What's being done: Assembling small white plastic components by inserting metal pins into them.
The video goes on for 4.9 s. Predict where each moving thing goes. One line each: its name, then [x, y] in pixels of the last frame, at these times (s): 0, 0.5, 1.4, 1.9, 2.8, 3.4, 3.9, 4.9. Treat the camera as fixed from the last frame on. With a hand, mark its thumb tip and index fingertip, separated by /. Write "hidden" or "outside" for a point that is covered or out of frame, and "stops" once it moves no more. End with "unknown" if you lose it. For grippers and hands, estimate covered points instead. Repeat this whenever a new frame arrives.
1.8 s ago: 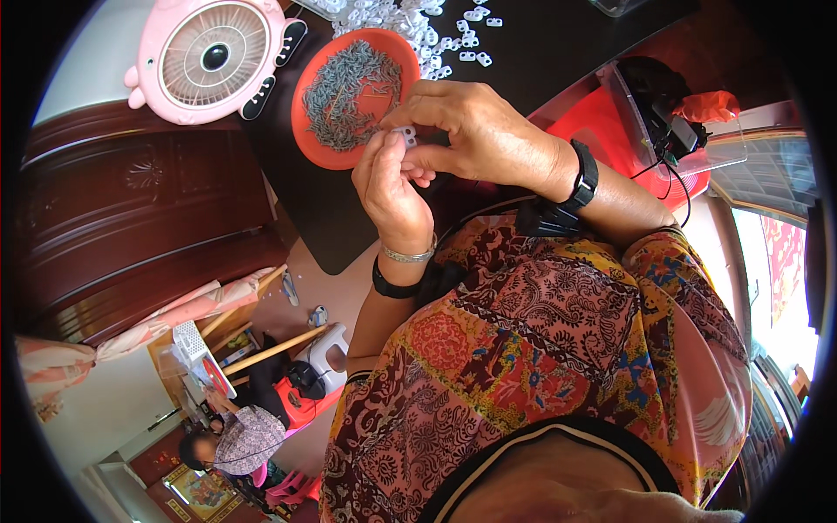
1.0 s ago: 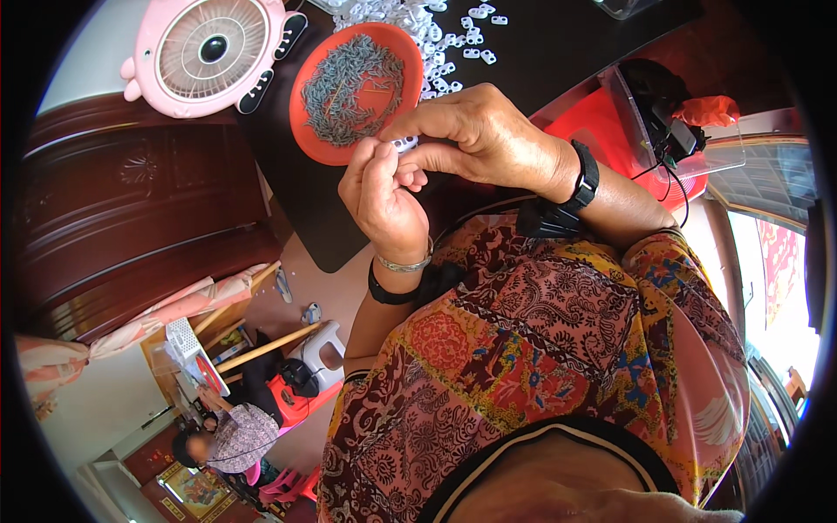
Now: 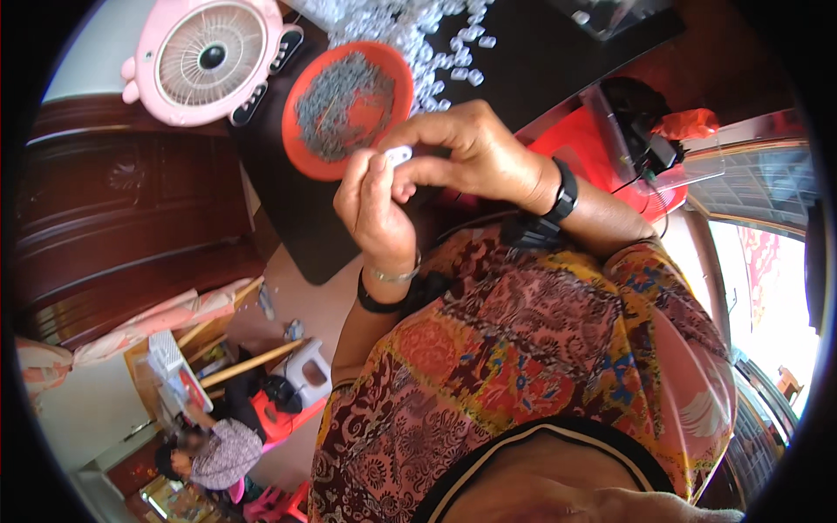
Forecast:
white plastic two-ring insert: hidden hidden hidden [410, 167] [355, 175] [348, 173] [366, 164] [379, 166]
left hand: [374, 158]/[393, 170] [365, 177]/[391, 181] [370, 166]/[394, 173] [393, 159]/[418, 169] [353, 180]/[369, 189] [344, 175]/[363, 187] [361, 163]/[383, 170] [379, 170]/[391, 181]

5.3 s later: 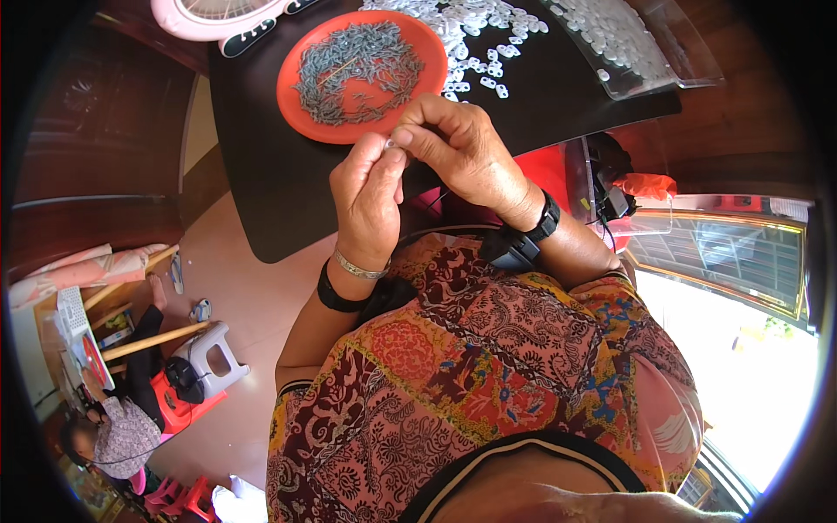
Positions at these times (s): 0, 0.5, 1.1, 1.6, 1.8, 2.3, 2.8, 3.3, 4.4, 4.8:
white plastic two-ring insert: [390, 145] [384, 140] [388, 141] [408, 125] [411, 124] [414, 126] [384, 131] [400, 140] stops
white plastic oval housing: hidden hidden hidden [461, 28] [462, 27] [427, 80] [411, 119] [411, 123] [405, 130] [409, 130]
small metal pin: hidden hidden hidden hidden hidden [418, 117] [387, 121] [403, 133] hidden hidden
left hand: [397, 147]/[397, 170] [384, 141]/[392, 160] [384, 142]/[391, 163] [406, 127]/[415, 145] [409, 125]/[417, 146] [405, 126]/[422, 141] [375, 132]/[396, 146] [394, 141]/[395, 161] [398, 140]/[404, 158] [394, 139]/[410, 143]
right hand: [399, 135]/[402, 139] [506, 44]/[506, 37] [495, 48]/[496, 41] [470, 28]/[465, 19] [471, 29]/[471, 19] [442, 72]/[431, 66] [421, 123]/[416, 116] [427, 120]/[414, 113] [419, 142]/[409, 128] [412, 154]/[411, 126]

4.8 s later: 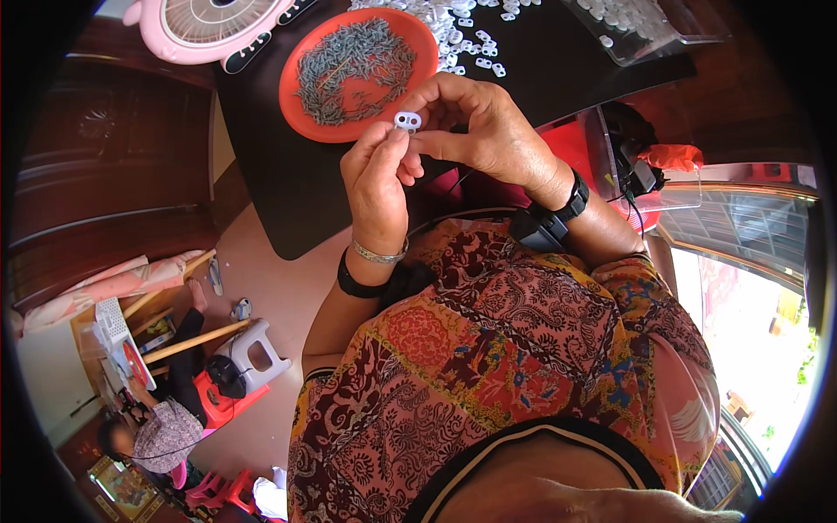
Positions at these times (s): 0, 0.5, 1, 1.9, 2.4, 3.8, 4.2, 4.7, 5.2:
left hand: [395, 131]/[413, 132] [390, 126]/[412, 137] [386, 129]/[407, 138] [381, 147]/[397, 165] [384, 141]/[406, 149] [393, 144]/[414, 154] [394, 140]/[414, 151] [393, 139]/[411, 149] [378, 142]/[397, 155]
right hand: [413, 144]/[408, 116] [418, 147]/[412, 119] [412, 154]/[404, 121] [402, 167]/[396, 149] unknown

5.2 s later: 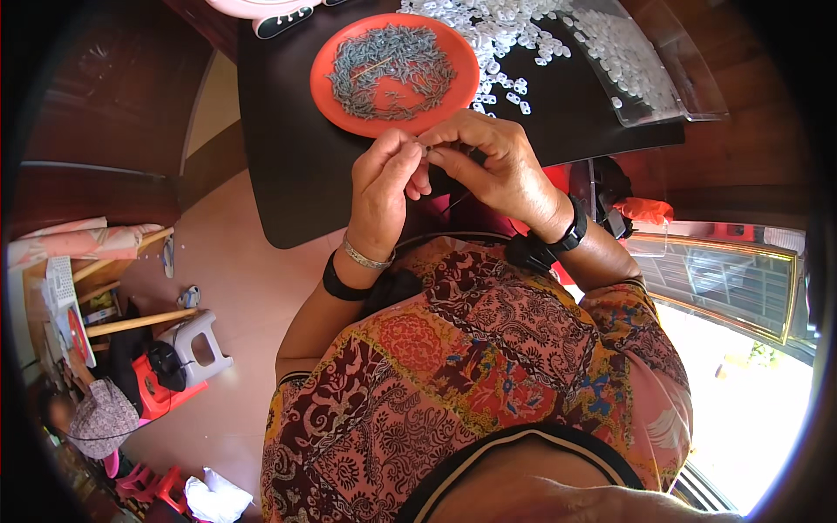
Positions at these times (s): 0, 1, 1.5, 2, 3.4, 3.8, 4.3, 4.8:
white plastic two-ring insert: [422, 149] [402, 150] [407, 149] [406, 149] hidden [413, 150] stops
left hand: [411, 143]/[423, 159] [399, 152]/[402, 164] stops
right hand: [435, 157]/[430, 144] [430, 74]/[421, 55] [407, 87]/[406, 85] [399, 87]/[401, 77] [412, 86]/[408, 85] [418, 70]/[417, 63] [430, 65]/[422, 61] [420, 81]/[418, 76]

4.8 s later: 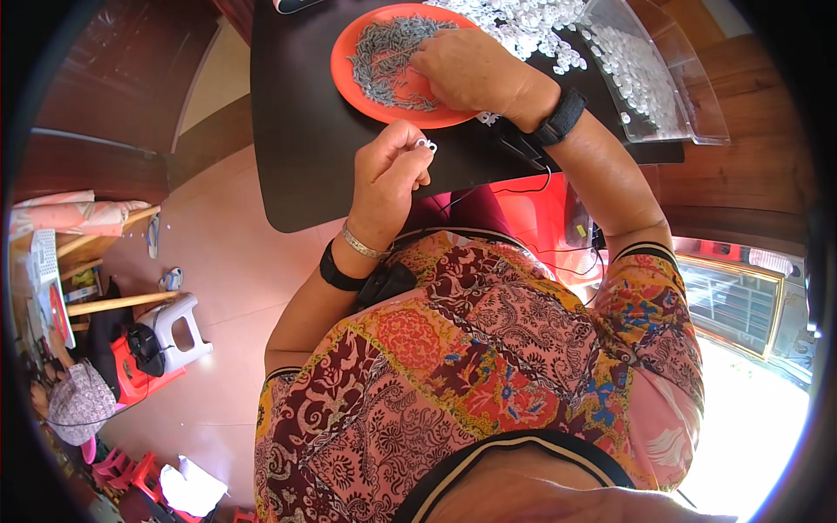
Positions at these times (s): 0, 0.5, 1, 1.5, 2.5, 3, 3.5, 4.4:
white plastic two-ring insert: [426, 145] [424, 143] [450, 146] [457, 156] [457, 152] [450, 147] [452, 145] [503, 136]
small metal pin: hidden hidden [462, 138] [463, 151] [461, 147] [456, 140] [457, 137] [507, 128]
left hand: [423, 149]/[425, 160] [421, 145]/[421, 156] [446, 147]/[444, 160] [452, 157]/[449, 168] [454, 153]/[452, 163] [446, 146]/[446, 159] [448, 144]/[449, 157] [498, 132]/[494, 148]
right hand: [434, 75]/[432, 70] [466, 72]/[452, 63] [477, 129]/[464, 137] [468, 145]/[466, 153] [488, 133]/[487, 132] [555, 61]/[555, 57] [545, 67]/[547, 61] [549, 74]/[547, 66]

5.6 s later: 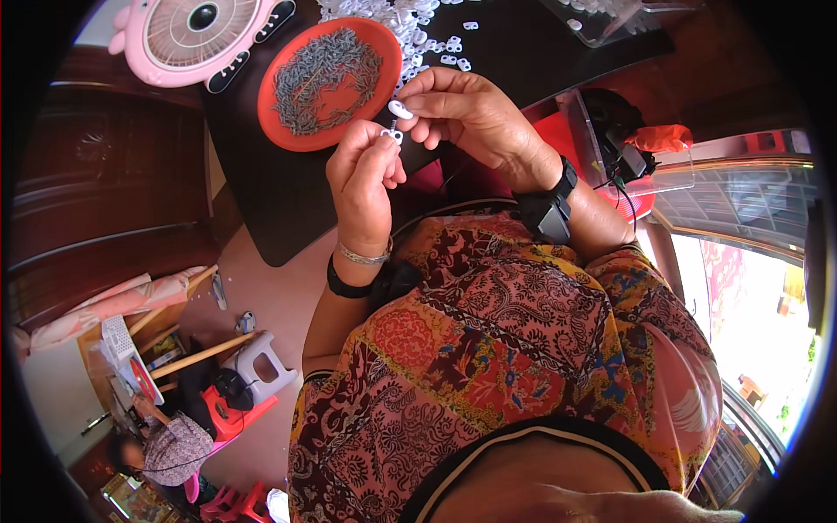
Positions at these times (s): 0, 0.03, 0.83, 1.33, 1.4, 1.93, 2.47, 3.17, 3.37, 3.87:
white plastic oval housing: [400, 110] [400, 110] [402, 109] [400, 112] [401, 113] [400, 116] [400, 118] [395, 128] [394, 125] [398, 135]
right hand: [413, 100]/[402, 103] [413, 101]/[401, 103] [408, 111]/[400, 104] [414, 110]/[403, 104] [415, 107]/[404, 102] [414, 114]/[405, 107] [414, 115]/[403, 107] [406, 138]/[388, 120] [402, 149]/[384, 115] [406, 159]/[386, 132]

